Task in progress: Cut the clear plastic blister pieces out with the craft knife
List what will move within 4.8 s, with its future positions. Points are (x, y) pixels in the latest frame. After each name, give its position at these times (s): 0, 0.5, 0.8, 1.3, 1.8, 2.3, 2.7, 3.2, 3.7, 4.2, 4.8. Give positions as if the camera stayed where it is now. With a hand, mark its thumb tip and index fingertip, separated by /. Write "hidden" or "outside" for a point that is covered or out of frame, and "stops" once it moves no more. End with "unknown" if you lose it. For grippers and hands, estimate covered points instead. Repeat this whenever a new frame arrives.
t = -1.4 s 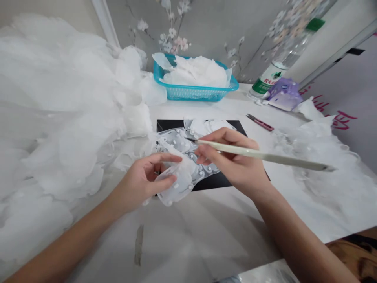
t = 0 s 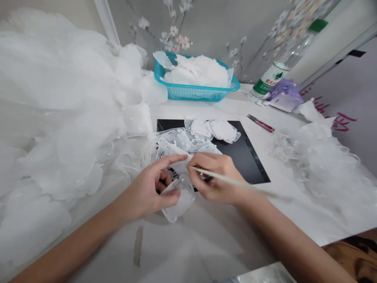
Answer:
craft knife with pale wrapped handle: (233, 182) (227, 207) (239, 187) (234, 138) (228, 171) (213, 190) (216, 184) (214, 189) (209, 170) (194, 182) (204, 194)
small translucent plastic blister piece: (178, 197) (178, 190) (180, 178) (226, 132) (226, 134) stops
stack of translucent plastic blister sheets: (180, 143) (180, 143) (180, 143) (184, 159) (185, 154) (179, 160) (178, 160) (175, 153) (174, 158) (164, 160) (166, 165)
left hand: (180, 192)/(184, 158) (177, 174)/(175, 154) (177, 170)/(172, 158) (176, 181)/(182, 177) (181, 174)/(187, 164) (176, 169)/(176, 166) (174, 159)/(174, 166) (180, 171)/(180, 158) (166, 172)/(169, 170) (180, 178)/(179, 151) (175, 162)/(171, 158)
right hand: (192, 170)/(192, 178) (189, 167)/(187, 176) (194, 172)/(206, 166) (221, 132)/(234, 135) (206, 156)/(221, 164) (181, 177)/(186, 162) (188, 174)/(184, 158) (187, 171)/(185, 164) (190, 165)/(182, 146) (178, 175)/(172, 156) (179, 172)/(187, 167)

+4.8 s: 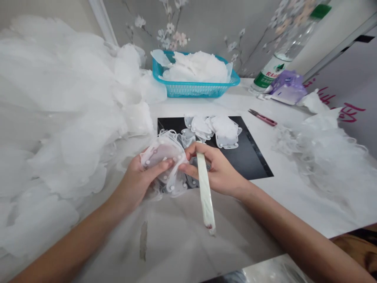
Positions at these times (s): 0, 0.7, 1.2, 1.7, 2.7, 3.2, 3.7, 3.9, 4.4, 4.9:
craft knife with pale wrapped handle: (205, 189) (205, 178) (202, 183) (204, 180) (203, 197) (202, 180) (204, 173) (208, 172) (204, 195) (218, 173)
stack of translucent plastic blister sheets: (167, 161) (169, 160) (171, 162) (171, 160) (169, 164) (174, 168) (175, 169) (177, 169) (176, 168) (186, 163)
left hand: (175, 159)/(172, 155) (176, 160)/(176, 148) (175, 160)/(175, 158) (185, 189)/(186, 150) (176, 173)/(176, 175) (174, 181)/(168, 187) (173, 180)/(163, 188) (178, 167)/(178, 166) (180, 172)/(180, 168) (177, 182)/(168, 191)
right hand: (180, 168)/(188, 163) (187, 159)/(194, 159) (187, 162)/(187, 154) (186, 167)/(179, 163) (180, 177)/(174, 165) (190, 160)/(187, 158) (193, 152)/(192, 154) (194, 154)/(192, 155) (188, 172)/(175, 163) (206, 142)/(199, 140)

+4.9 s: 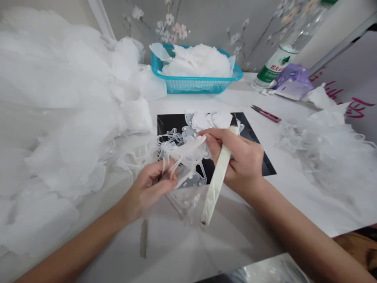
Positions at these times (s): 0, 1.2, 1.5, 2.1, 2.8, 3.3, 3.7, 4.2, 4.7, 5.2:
craft knife with pale wrapped handle: (220, 171) (217, 165) (221, 169) (200, 209) (263, 175) (258, 155) (217, 181) (220, 188) (282, 156) (253, 128)
stack of translucent plastic blister sheets: (186, 161) (186, 161) (186, 162) (174, 161) (181, 167) (182, 172) (186, 175) (181, 170) (185, 176) (185, 176)
left hand: (177, 180)/(168, 189) (170, 165)/(163, 185) (166, 157)/(158, 152) (166, 156)/(165, 152) (176, 159)/(170, 148) (177, 164)/(175, 150) (179, 161)/(165, 140) (177, 161)/(168, 169) (183, 172)/(182, 157) (176, 166)/(171, 150)
right hand: (207, 139)/(200, 137) (205, 137)/(203, 140) (209, 136)/(207, 140) (171, 185)/(170, 176) (233, 143)/(224, 138) (224, 124)/(208, 133) (186, 162)/(207, 159) (184, 166)/(211, 168) (248, 113)/(236, 113) (203, 134)/(203, 150)

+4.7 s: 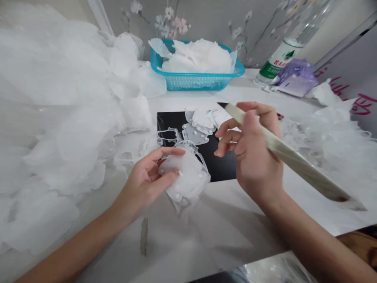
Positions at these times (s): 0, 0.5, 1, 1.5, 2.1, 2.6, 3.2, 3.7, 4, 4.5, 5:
craft knife with pale wrapped handle: (286, 154) (255, 124) (236, 168) (239, 164) (242, 164) (260, 140) (231, 171) (238, 169) (242, 172) (242, 174) (239, 177)
stack of translucent plastic blister sheets: (185, 175) (185, 174) (187, 179) (189, 176) (188, 171) (191, 178) (188, 183) (187, 183) stops
left hand: (182, 171)/(182, 155) (176, 164)/(170, 148) (174, 157)/(172, 172) (179, 161)/(175, 172) (173, 157)/(161, 151) (187, 169)/(186, 155) (182, 165)/(171, 152) (185, 169)/(180, 166) (182, 171)/(179, 174) (180, 171)/(174, 179) (178, 170)/(170, 181)
right hand: (250, 108)/(237, 109) (203, 131)/(203, 148) (188, 172)/(200, 158) (191, 164)/(205, 155) (193, 148)/(207, 149) (230, 113)/(221, 117) (193, 156)/(194, 158) (205, 160)/(207, 162) (203, 162)/(205, 165) (200, 164)/(200, 168) (195, 165)/(197, 172)

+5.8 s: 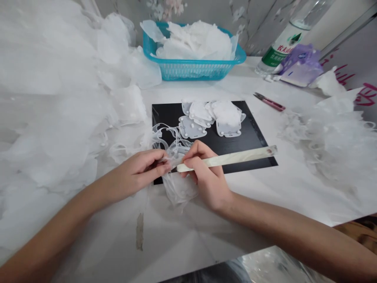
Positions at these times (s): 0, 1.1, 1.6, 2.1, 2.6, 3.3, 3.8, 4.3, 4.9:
craft knife with pale wrapped handle: (223, 160) (209, 143) (194, 158) (238, 144) (199, 177) (205, 193) (233, 168) (274, 148) (238, 177)
stack of translucent plastic blister sheets: (180, 182) (178, 182) (174, 183) (180, 177) (176, 173) (171, 171) (181, 167) (186, 160) (182, 159)
left hand: (174, 163)/(165, 175) (171, 169)/(161, 178) (171, 165)/(164, 174) (170, 163)/(167, 172) (164, 158)/(163, 165) (163, 148)/(155, 161) (167, 152)/(159, 165) (156, 167)/(144, 172) (124, 133)/(151, 167)
right hand: (186, 160)/(189, 164) (176, 146)/(191, 160) (167, 159)/(186, 178) (201, 127)/(187, 141) (163, 192)/(176, 164) (176, 169)/(183, 182) (197, 139)/(208, 145) (241, 109)/(256, 116) (206, 146)/(224, 164)

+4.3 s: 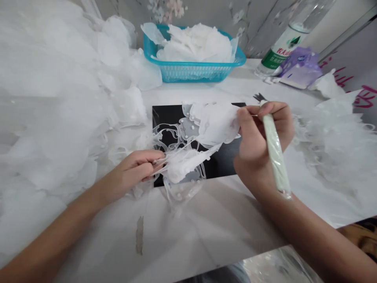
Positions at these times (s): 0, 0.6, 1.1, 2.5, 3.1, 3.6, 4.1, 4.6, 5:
craft knife with pale wrapped handle: (275, 151) (240, 181) (235, 155) (250, 138) (251, 152) (244, 168) (255, 163) (253, 173) (239, 195)
stack of translucent plastic blister sheets: (187, 163) (183, 163) (179, 178) (177, 180) (176, 183) (174, 185) (174, 185) (174, 187) (172, 190)
left hand: (157, 169)/(144, 175) (126, 136)/(152, 170) (176, 178)/(178, 177) (179, 168)/(177, 158) (177, 172)/(182, 153) (175, 175)/(180, 160) (175, 176)/(185, 157) (174, 177)/(185, 161) (173, 180)/(186, 162)
right hand: (243, 111)/(257, 119) (208, 149)/(226, 168) (189, 144)/(198, 144) (206, 123)/(207, 122) (192, 158)/(188, 163) (186, 166)/(181, 172) (190, 165)/(187, 172) (190, 169)/(186, 178) (190, 173)/(185, 183)

